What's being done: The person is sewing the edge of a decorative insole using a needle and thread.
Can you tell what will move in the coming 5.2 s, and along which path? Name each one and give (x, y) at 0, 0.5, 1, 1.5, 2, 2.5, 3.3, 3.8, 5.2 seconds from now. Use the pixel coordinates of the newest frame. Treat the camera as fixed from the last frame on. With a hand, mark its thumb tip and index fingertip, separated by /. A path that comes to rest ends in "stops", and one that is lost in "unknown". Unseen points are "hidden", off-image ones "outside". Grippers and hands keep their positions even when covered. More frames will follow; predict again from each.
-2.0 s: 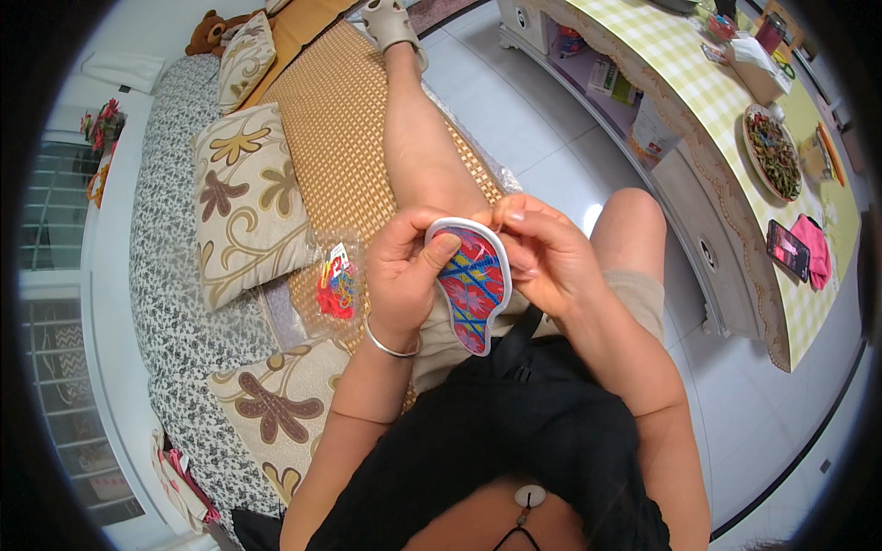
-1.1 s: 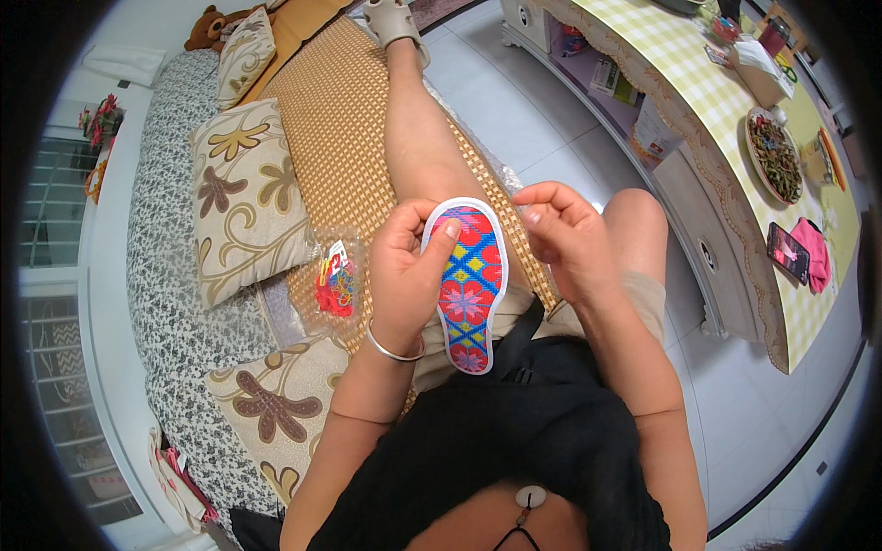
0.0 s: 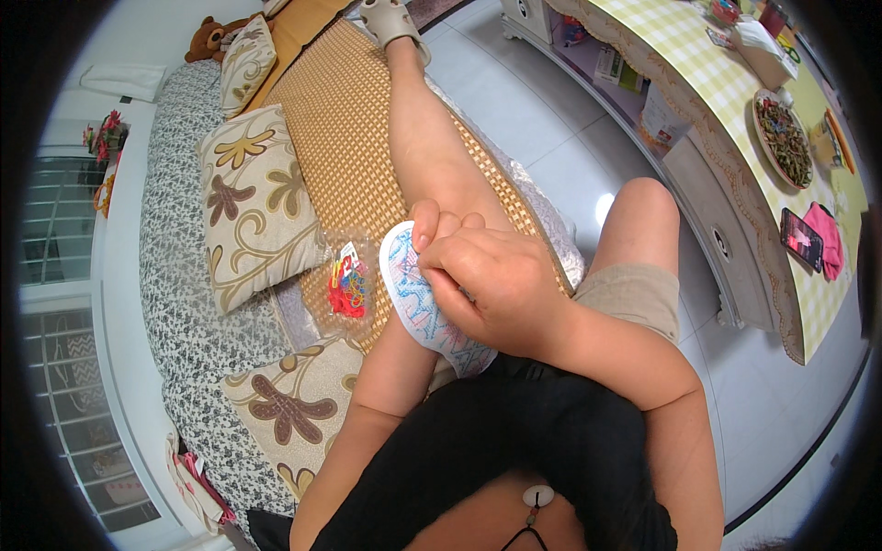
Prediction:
colorful embroidered insole: (430, 307) (432, 306) (457, 297) (459, 299) (463, 297) (453, 305) (450, 301) (455, 298) (469, 284)
left hand: (428, 240)/(424, 252) (433, 240)/(434, 246) (457, 226)/(459, 224) (461, 230)/(463, 227) (471, 241)/(467, 226) (437, 230)/(456, 233) (441, 229)/(456, 227) (467, 234)/(463, 225) (459, 213)/(451, 209)
right hand: (441, 267)/(435, 265) (442, 264)/(436, 257) (494, 234)/(491, 232) (491, 236)/(485, 232) (498, 238)/(494, 233) (458, 249)/(466, 248) (465, 243)/(473, 245) (494, 231)/(486, 226) (521, 198)/(516, 188)

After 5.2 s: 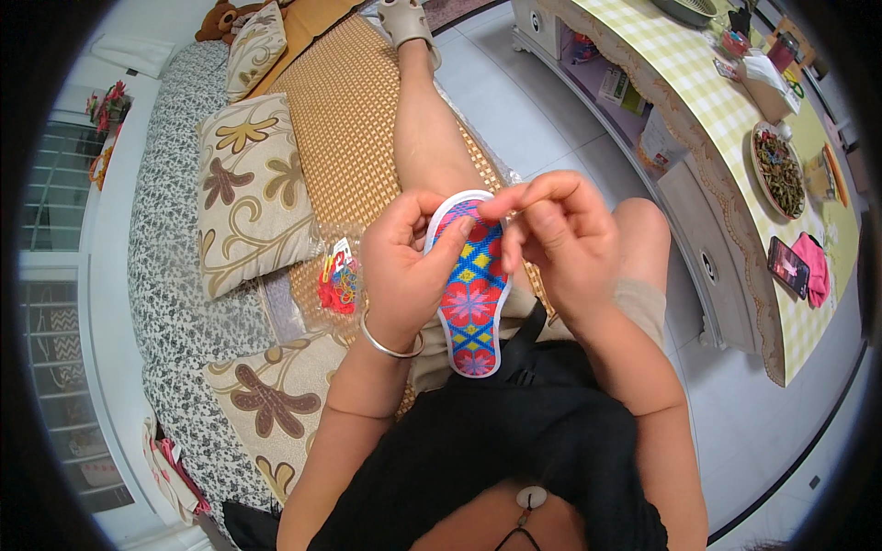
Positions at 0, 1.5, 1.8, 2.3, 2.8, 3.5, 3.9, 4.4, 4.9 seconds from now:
colorful embroidered insole: (471, 287) (465, 293) (469, 277) (481, 282) (469, 298) (436, 313) (437, 313) (462, 292) (465, 292)
sewing needle with pink thread: hidden (475, 230) (493, 227) (500, 242) (594, 171) (422, 263) (423, 265) hidden hidden
left hand: (467, 218)/(460, 213) (457, 237)/(445, 232) (458, 228)/(449, 226) (473, 249)/(469, 243) (447, 246)/(444, 232) (416, 228)/(419, 249) (418, 233)/(419, 251) (440, 232)/(448, 226) (452, 232)/(447, 223)
right hand: (532, 208)/(527, 198) (495, 241)/(492, 232) (497, 237)/(511, 227) (509, 233)/(498, 236) (603, 175)/(597, 180) (446, 263)/(442, 257) (445, 267)/(444, 259) (479, 252)/(471, 241) (505, 224)/(503, 201)

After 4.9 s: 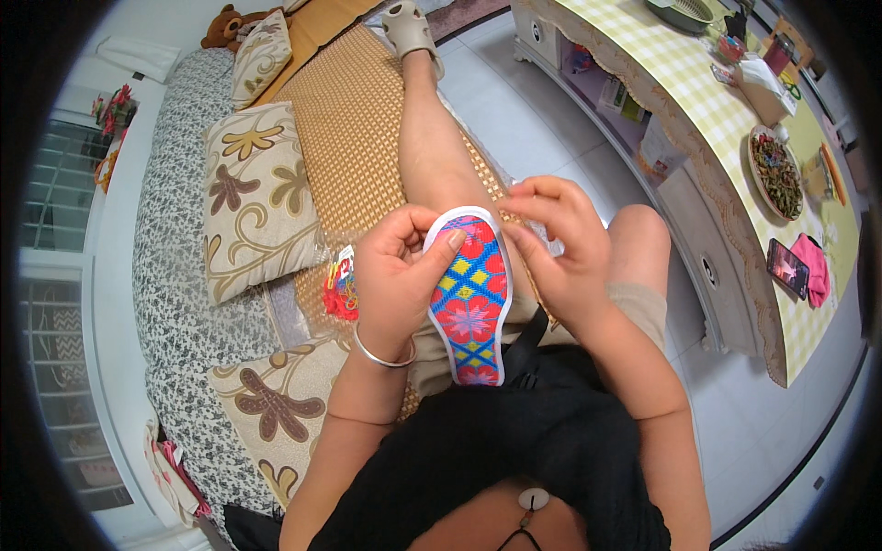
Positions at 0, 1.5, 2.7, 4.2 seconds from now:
colorful embroidered insole: (470, 293) (467, 298) (479, 285) (493, 304)
sewing needle with pink thread: hidden (472, 239) (491, 251) hidden
left hand: (457, 236)/(452, 227) (452, 243)/(441, 243) (455, 244)/(446, 245) (467, 259)/(456, 252)
right hand: (508, 228)/(505, 205) (493, 253)/(492, 242) (503, 255)/(514, 256) (481, 242)/(482, 245)

